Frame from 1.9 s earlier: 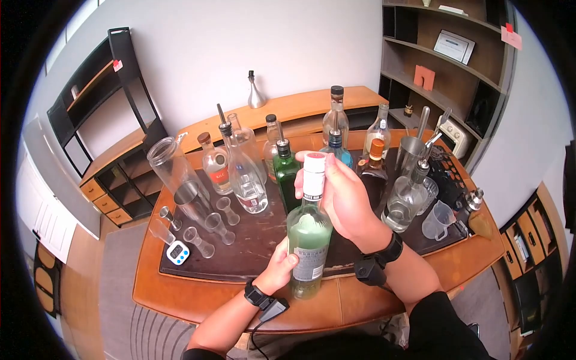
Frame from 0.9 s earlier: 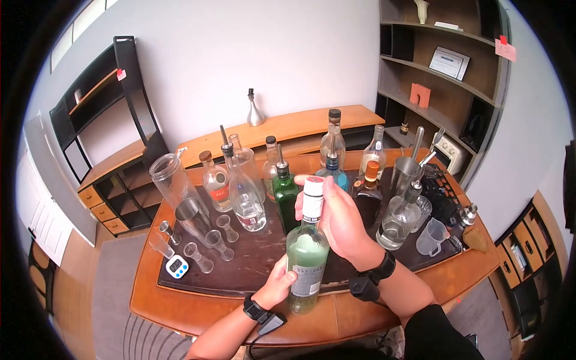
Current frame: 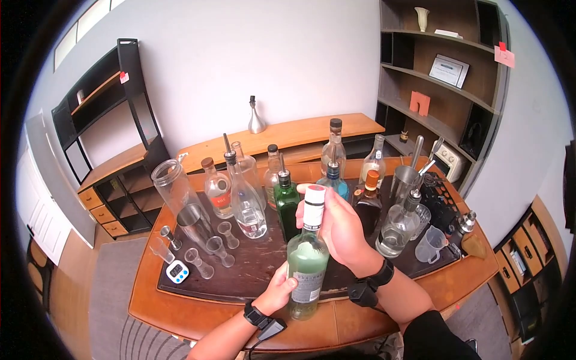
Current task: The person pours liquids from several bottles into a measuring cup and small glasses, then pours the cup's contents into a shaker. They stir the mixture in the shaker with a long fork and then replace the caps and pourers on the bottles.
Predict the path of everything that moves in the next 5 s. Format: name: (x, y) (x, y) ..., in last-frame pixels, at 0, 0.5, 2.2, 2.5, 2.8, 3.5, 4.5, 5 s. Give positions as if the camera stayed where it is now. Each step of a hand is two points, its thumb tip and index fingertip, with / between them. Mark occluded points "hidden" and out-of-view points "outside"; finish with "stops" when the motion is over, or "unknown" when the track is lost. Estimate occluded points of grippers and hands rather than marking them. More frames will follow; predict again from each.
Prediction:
white screw cap with red top: (316, 193) (317, 191) (329, 204) (329, 211) (329, 210) (346, 174) (327, 203) (316, 198)
right hand: (323, 190)/(306, 189) (319, 191)/(303, 187) (344, 202)/(323, 187) (347, 211)/(324, 193) (347, 210)/(323, 192) (351, 177)/(346, 158) (321, 206)/(321, 196) (323, 197)/(309, 186)

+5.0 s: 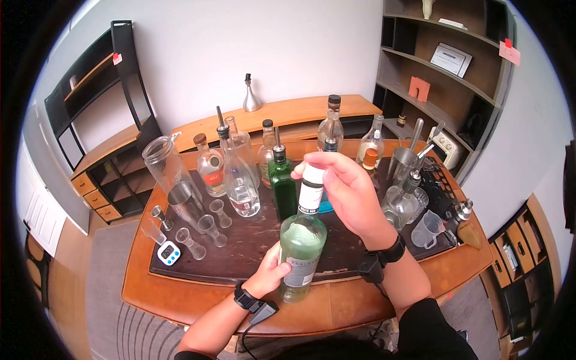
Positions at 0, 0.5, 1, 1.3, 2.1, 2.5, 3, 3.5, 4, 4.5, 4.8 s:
white screw cap with red top: (314, 173) (319, 175) (319, 176) (317, 176) (319, 179) (319, 182) (320, 183) (320, 181) (321, 184) (321, 187) (305, 177)
left hand: (289, 266)/(303, 238) (290, 267)/(304, 239) (291, 267)/(305, 240) (290, 267)/(304, 239) (291, 269)/(304, 238) (292, 271)/(305, 240) (292, 272)/(305, 240) (290, 270)/(304, 238) (277, 269)/(310, 257) (287, 275)/(312, 249) (282, 272)/(303, 242)
right hand: (321, 172)/(306, 159) (315, 179)/(317, 168) (322, 171)/(318, 167) (318, 176)/(314, 160) (322, 176)/(315, 156) (331, 175)/(311, 156) (334, 173)/(318, 148) (340, 165)/(319, 145) (340, 180)/(314, 170) (337, 182)/(313, 176) (307, 192)/(286, 176)

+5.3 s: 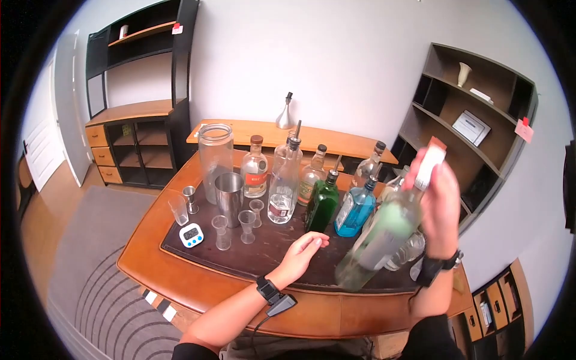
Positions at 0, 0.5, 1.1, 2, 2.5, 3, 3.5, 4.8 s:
pale green Bacardi rum bottle: (385, 232) (389, 95) (348, 162) (344, 170) stops
white screw cap with red top: (436, 148) (421, 37) (358, 118) (357, 136) stops
Glenfiddich bottle with brown label: (367, 170) (367, 170) (367, 170) (367, 170) (366, 170) (414, 116) (399, 212) (346, 243)
left hand: (320, 240)/(329, 239) (320, 243)/(324, 240) (317, 243)/(321, 239) (317, 246)/(322, 240) (317, 248)/(322, 242) (317, 249)/(324, 245) (320, 244)/(326, 244) (338, 277)/(333, 244)
right hand: (440, 162)/(419, 153) (412, 35)/(406, 40) (348, 122)/(354, 120) (373, 157)/(380, 152) (370, 153)/(377, 154) (432, 75)/(433, 79) (439, 135)/(418, 140) (371, 217)/(370, 199)

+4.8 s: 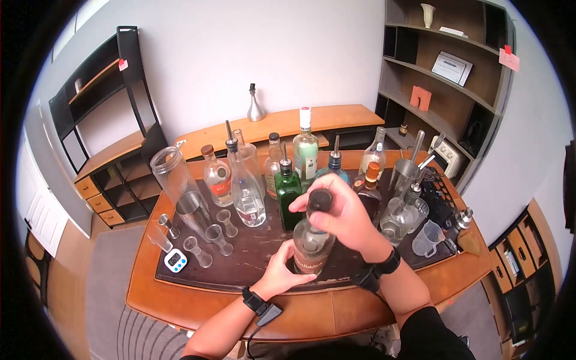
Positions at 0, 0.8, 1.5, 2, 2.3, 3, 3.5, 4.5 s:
Glenfiddich bottle with brown label: (313, 240) (304, 250) (311, 245) (298, 262) (293, 260) (317, 246) (320, 244) (305, 251)
left hand: (316, 276)/(304, 241) (313, 273)/(299, 237) (317, 278)/(306, 243) (312, 265)/(305, 239) (310, 262)/(295, 238) (318, 291)/(313, 253) (319, 283)/(308, 247) (315, 274)/(299, 241)
right hand: (309, 218)/(310, 191) (298, 254)/(293, 221) (309, 224)/(303, 197) (282, 299)/(274, 263) (281, 305)/(274, 269) (336, 181)/(312, 174) (330, 190)/(332, 183) (303, 256)/(321, 177)

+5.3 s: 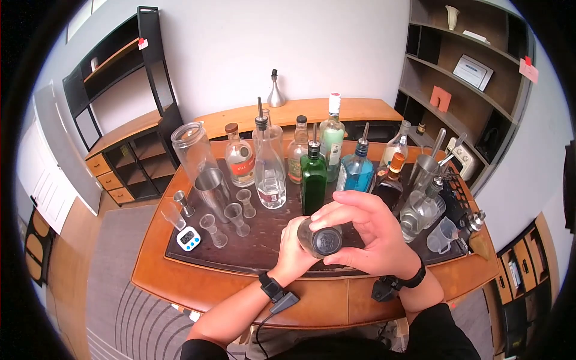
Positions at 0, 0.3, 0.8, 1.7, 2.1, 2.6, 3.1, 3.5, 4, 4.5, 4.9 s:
Glenfiddich bottle with brown label: (314, 237) (318, 239) (320, 230) (319, 218) (320, 217) (319, 220) (321, 221) (321, 212) (316, 208) (320, 210) (321, 209)
right hand: (324, 264)/(332, 193) (329, 264)/(327, 193) (342, 215)/(338, 169) (316, 219)/(316, 183) (338, 133)/(337, 111) (295, 118)/(295, 108) (302, 130)/(298, 120) (297, 130)/(298, 119) (299, 128)/(298, 119) (298, 136)/(302, 133) (298, 118)/(299, 112)

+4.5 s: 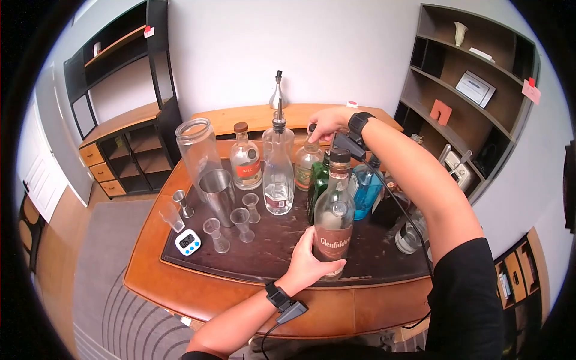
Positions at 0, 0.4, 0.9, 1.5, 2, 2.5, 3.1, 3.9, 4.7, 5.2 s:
Glenfiddich bottle with brown label: (334, 220) (336, 219) (329, 221) (320, 220) (316, 218) (315, 217) (316, 218) (318, 219) (322, 230) (319, 226)
round clear bottle with green-gold label and black cap: (308, 161) (311, 148) (382, 69) (384, 252) (379, 249) (386, 252) (387, 256) (387, 255) (385, 258) (389, 252)
left hand: (343, 261)/(328, 229) (343, 263)/(328, 229) (341, 260)/(323, 228) (339, 256)/(318, 226) (338, 253)/(316, 221) (336, 252)/(313, 219) unknown
right hand: (310, 142)/(314, 139) (314, 123)/(315, 117) (402, 18)/(404, 20) (396, 228)/(395, 208) (385, 254)/(388, 233) (379, 258)/(392, 240) (371, 285)/(402, 259) (387, 276)/(409, 252) (394, 289)/(403, 262) (383, 271)/(413, 252)

